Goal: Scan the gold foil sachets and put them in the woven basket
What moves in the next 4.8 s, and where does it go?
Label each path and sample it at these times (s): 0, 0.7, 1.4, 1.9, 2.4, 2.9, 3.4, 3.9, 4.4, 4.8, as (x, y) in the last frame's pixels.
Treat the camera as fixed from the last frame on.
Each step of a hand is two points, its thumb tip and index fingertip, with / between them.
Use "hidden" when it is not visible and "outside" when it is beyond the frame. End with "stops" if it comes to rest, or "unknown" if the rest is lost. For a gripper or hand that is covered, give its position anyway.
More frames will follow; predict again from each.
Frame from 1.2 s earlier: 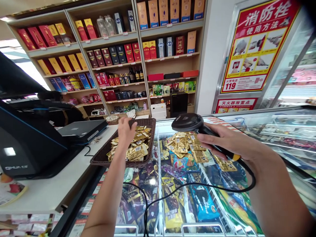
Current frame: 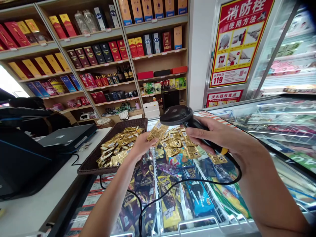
black corded barcode scanner: (190, 122) (187, 123) (187, 123) (194, 120) (193, 122) (190, 123) (180, 130) (177, 136) (161, 150) (165, 159)
gold foil sachet: (157, 132) (151, 128) hidden hidden hidden hidden hidden hidden hidden hidden
gold foil sachet: hidden hidden hidden hidden (173, 153) (163, 139) (147, 127) (143, 128) (138, 138) (138, 144)
left hand: (161, 140)/(159, 138) (154, 134)/(153, 131) (168, 144)/(165, 137) (178, 158)/(173, 148) (175, 157)/(169, 149) (158, 136)/(159, 141) (144, 126)/(142, 131) (140, 127)/(138, 132) (135, 137)/(133, 142) (137, 141)/(134, 145)
right hand: (186, 135)/(190, 136) (182, 134)/(191, 138) (183, 134)/(191, 137) (190, 133)/(196, 136) (190, 134)/(197, 136) (187, 135)/(193, 137) (174, 141)/(182, 142) (172, 149)/(180, 148) (152, 162)/(163, 161) (155, 171)/(171, 173)

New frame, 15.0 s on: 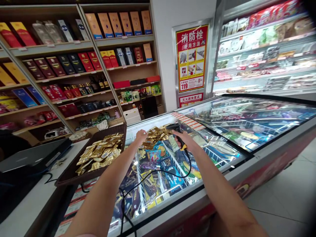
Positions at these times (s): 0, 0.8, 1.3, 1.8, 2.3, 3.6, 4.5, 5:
black corded barcode scanner: (176, 130) (169, 133) (162, 138) (141, 145) (150, 143) (159, 145) (158, 149) (156, 152)
gold foil sachet: hidden (150, 134) (144, 135) (128, 139) hidden hidden hidden hidden
gold foil sachet: hidden hidden hidden hidden hidden (142, 142) (129, 141) hidden
left hand: (147, 133)/(146, 132) (150, 135)/(146, 135) (144, 132)/(141, 136) (126, 136)/(125, 138) unknown
right hand: (171, 130)/(177, 136) (164, 136)/(170, 140) (158, 143)/(164, 145) (136, 151)/(146, 155) (147, 148)/(155, 152) (157, 150)/(163, 153) (155, 156)/(162, 156) (154, 157)/(162, 159)

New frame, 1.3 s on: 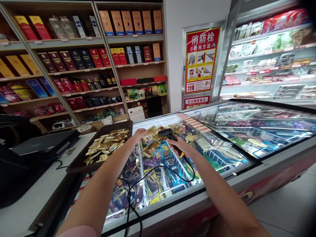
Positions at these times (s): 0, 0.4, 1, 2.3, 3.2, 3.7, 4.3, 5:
black corded barcode scanner: (170, 136) (150, 140) (159, 140) (167, 143) (165, 146) (164, 148) (173, 134) (171, 137)
gold foil sachet: (151, 132) (136, 134) hidden hidden hidden hidden hidden hidden
gold foil sachet: hidden hidden hidden (148, 139) (136, 137) hidden hidden hidden
left hand: (150, 129)/(147, 133) (133, 131)/(132, 134) unknown
right hand: (166, 140)/(172, 143) (146, 146)/(154, 150) (155, 144)/(162, 149) (165, 147)/(170, 151) (163, 152)/(169, 154) (161, 153)/(168, 156) (169, 137)/(174, 142) (167, 138)/(172, 144)

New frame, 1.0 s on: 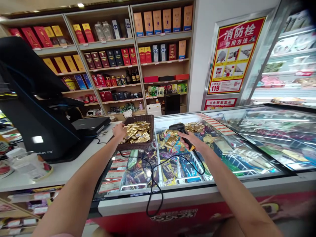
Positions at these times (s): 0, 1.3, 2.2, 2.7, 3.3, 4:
black corded barcode scanner: (181, 130) (188, 134) (185, 137) (184, 139) (194, 128) (192, 130)
gold foil sachet: hidden (168, 131) (158, 127) hidden hidden hidden
right hand: (178, 133)/(183, 139) (186, 137)/(190, 142) (183, 142)/(188, 145) (182, 142)/(187, 147) (191, 129)/(194, 136) (188, 130)/(192, 137)

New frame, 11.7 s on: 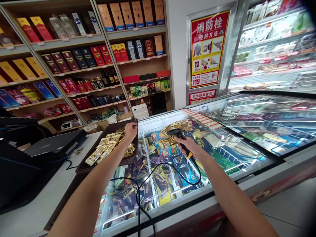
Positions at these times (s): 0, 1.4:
black corded barcode scanner: (179, 136) (174, 142)
left hand: (137, 127)/(137, 125) (153, 135)/(149, 136)
right hand: (174, 139)/(180, 143) (172, 149)/(178, 150)

